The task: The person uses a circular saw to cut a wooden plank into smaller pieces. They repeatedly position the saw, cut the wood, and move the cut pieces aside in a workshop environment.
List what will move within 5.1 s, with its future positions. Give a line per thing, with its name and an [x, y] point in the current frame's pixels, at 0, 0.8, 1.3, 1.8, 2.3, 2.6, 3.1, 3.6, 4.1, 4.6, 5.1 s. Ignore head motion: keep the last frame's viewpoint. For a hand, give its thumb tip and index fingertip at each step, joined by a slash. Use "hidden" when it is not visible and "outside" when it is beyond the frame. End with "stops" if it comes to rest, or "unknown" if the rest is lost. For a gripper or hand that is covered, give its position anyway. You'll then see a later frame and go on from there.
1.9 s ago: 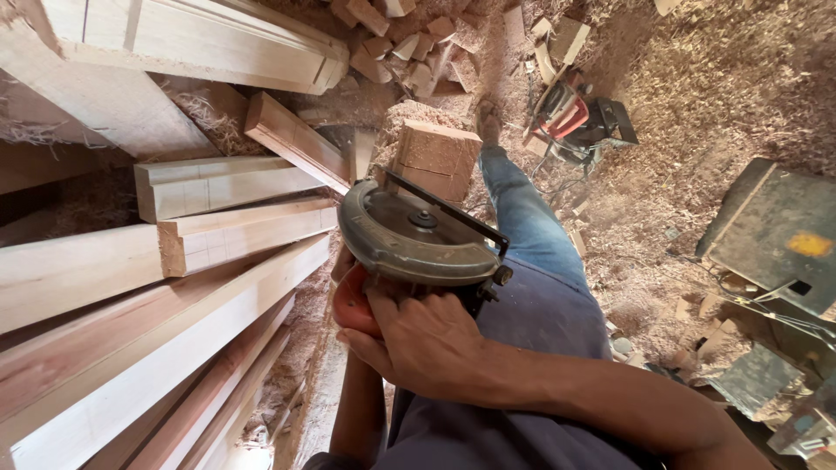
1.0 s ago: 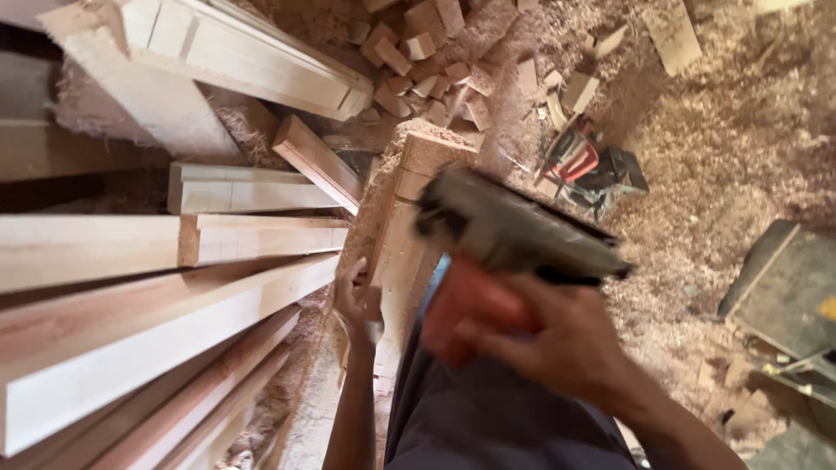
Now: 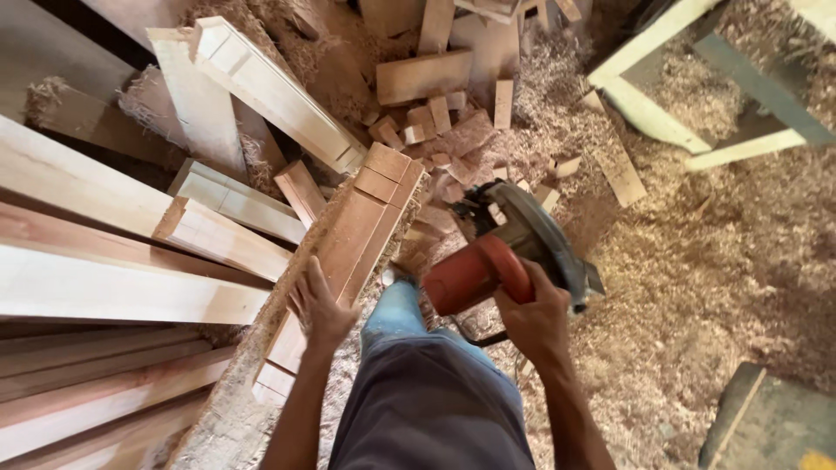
red-handled circular saw: [509, 255] [430, 209] [421, 193] [414, 180] [397, 151] [448, 183] [471, 178] [442, 196] [433, 199] [419, 203] [382, 204]
short pinkish plank with pointed ends: [342, 261] [348, 252] [348, 255] [350, 266] [352, 265] [354, 267] [337, 279] [336, 304] [334, 317] [331, 323] [328, 324]
left hand: [362, 304]/[311, 254] [346, 244]/[328, 235] [355, 252]/[332, 246] [356, 255]/[335, 251] [356, 258]/[333, 252] [356, 259]/[334, 256] [323, 255]/[317, 259] [322, 257]/[327, 264] [328, 259]/[336, 263] stops
right hand: [497, 286]/[510, 257] [427, 243]/[436, 232] [410, 235]/[422, 219] [414, 223]/[420, 209] [403, 192]/[408, 171] [464, 221]/[465, 195] [504, 205]/[494, 183] [475, 210]/[460, 195] [468, 210]/[461, 204] [454, 208]/[440, 205] [413, 208]/[396, 195]

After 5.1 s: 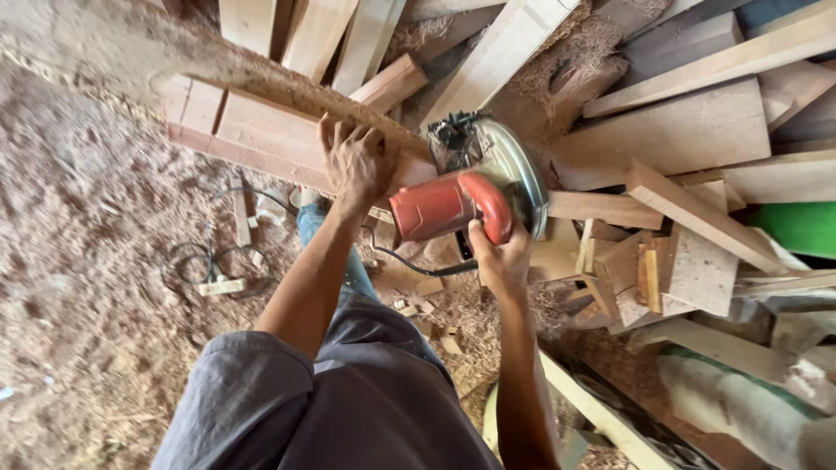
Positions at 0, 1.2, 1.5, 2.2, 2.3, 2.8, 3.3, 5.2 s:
red-handled circular saw: [473, 193] [554, 365] [563, 366] [563, 327] [563, 323] [528, 309] [481, 353] hidden
short pinkish plank with pointed ends: [300, 144] [277, 105] [231, 92] [351, 145] [359, 148] [361, 159] [361, 163] [464, 57]
pinkish grooved wooden plank: [389, 85] [389, 85] [389, 85] [389, 85] [389, 85] [389, 85] [389, 85] [381, 70]
left hand: [393, 140]/[380, 148] [321, 117]/[227, 65] [310, 168]/[273, 75] [376, 192]/[394, 108] [381, 197]/[401, 113] [350, 201]/[389, 126] [323, 196]/[371, 126] [411, 48]/[430, 26]
right hand: [476, 230]/[485, 208] [516, 385]/[534, 350] [523, 384]/[545, 352] [517, 346]/[542, 311] [513, 337]/[538, 307] [484, 323]/[525, 305] [456, 360]/[487, 340] unknown

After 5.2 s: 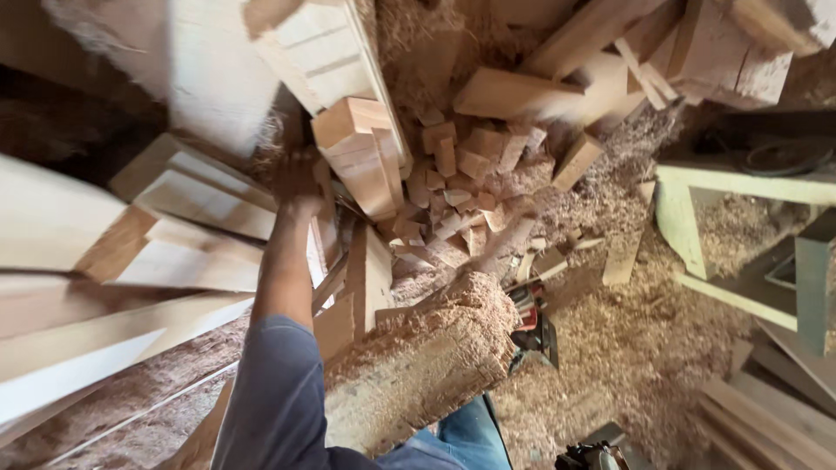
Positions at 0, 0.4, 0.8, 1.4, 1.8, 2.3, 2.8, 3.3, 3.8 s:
red-handled circular saw: hidden hidden [583, 467] outside [588, 458] outside outside outside outside
pinkish grooved wooden plank: [320, 222] [324, 219] [313, 229] [254, 313] outside [280, 336] [317, 360] [336, 384] [434, 345]
left hand: [318, 188]/[311, 152] [323, 186]/[296, 144] [298, 214]/[284, 181] [241, 377]/[197, 346] outside outside [359, 417]/[324, 355] [375, 440]/[354, 392] [393, 412]/[394, 383]

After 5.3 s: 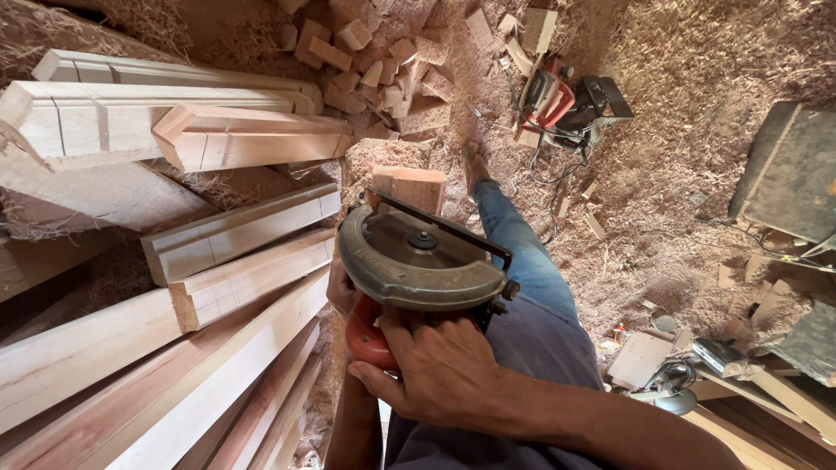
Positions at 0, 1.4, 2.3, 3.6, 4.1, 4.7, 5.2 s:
red-handled circular saw: [418, 272] [416, 257] [419, 286] [403, 299] [405, 298] [420, 302] [535, 320]
pinkish grooved wooden plank: [406, 192] [414, 186] [402, 191] [404, 205] [408, 206] [408, 204] [391, 289]
left hand: [376, 258]/[368, 260] [369, 269]/[358, 261] [368, 267]/[360, 258] [373, 297]/[367, 293] [369, 287]/[365, 280] [365, 282]/[363, 273] [394, 332]/[353, 312]
right hand: [359, 374]/[389, 328] [350, 352]/[387, 324] [358, 395]/[384, 353] [348, 402]/[374, 354] [354, 398]/[380, 346] [380, 400]/[396, 354] [519, 397]/[524, 342]

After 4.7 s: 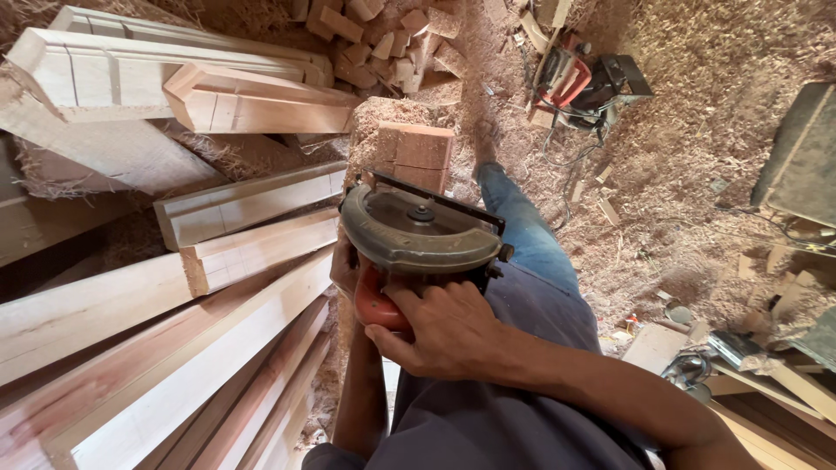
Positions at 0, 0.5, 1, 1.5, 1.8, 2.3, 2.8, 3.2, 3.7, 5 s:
red-handled circular saw: [418, 245] [531, 256] [590, 197] [471, 159] [452, 164] [434, 140] [412, 123] [412, 110] [477, 155] [393, 178]
pinkish grooved wooden plank: [411, 159] [392, 246] [380, 216] [374, 235] [369, 238] [381, 245] [380, 245] [368, 249] [347, 274] [358, 304]
left hand: [366, 236]/[364, 229] [394, 289]/[353, 267] [413, 259]/[343, 251] [366, 234]/[348, 232] [368, 230]/[355, 233] [373, 233]/[348, 233] [375, 232]/[353, 232] [369, 237]/[350, 238] [320, 262]/[307, 266] [337, 255]/[325, 253]
right hand: [374, 336]/[393, 297] [513, 332]/[520, 281] [586, 245]/[597, 202] [484, 209]/[485, 175] [466, 221]/[463, 190] [448, 206]/[445, 172] [428, 188]/[423, 153] [433, 173]/[426, 131] [530, 188]/[502, 157] [443, 181]/[417, 172]

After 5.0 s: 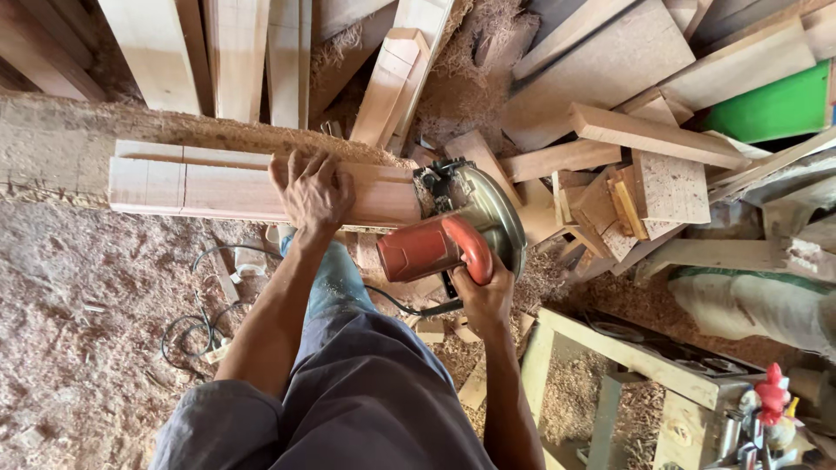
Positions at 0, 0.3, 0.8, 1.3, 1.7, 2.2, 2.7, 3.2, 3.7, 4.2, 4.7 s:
red-handled circular saw: [457, 232] [454, 220] [434, 175] [514, 328] [521, 352] [515, 343] [524, 337] [522, 311] [488, 248] [445, 193] [457, 192]
pinkish grooved wooden plank: [268, 185] [268, 184] [257, 183] [287, 176] [293, 177] [120, 145] [101, 118] [300, 171] [334, 175] [431, 190] [440, 190]
left hand: [342, 171]/[334, 157] [340, 170]/[335, 155] [338, 168]/[330, 162] [338, 151]/[326, 141] [331, 215]/[308, 130] [179, 132]/[97, 116] [137, 171]/[157, 91] [315, 212]/[316, 133] [333, 179]/[331, 148] [352, 177]/[357, 175] [361, 173]/[367, 184]
right hand: [460, 271]/[462, 250] [458, 257]/[461, 244] [441, 207]/[447, 188] [503, 359]/[519, 330] [503, 374]/[522, 337] [497, 370]/[516, 329] [494, 359]/[515, 322] [482, 334]/[502, 298] [441, 278]/[478, 244] [372, 169]/[413, 153] [406, 129]/[410, 166]

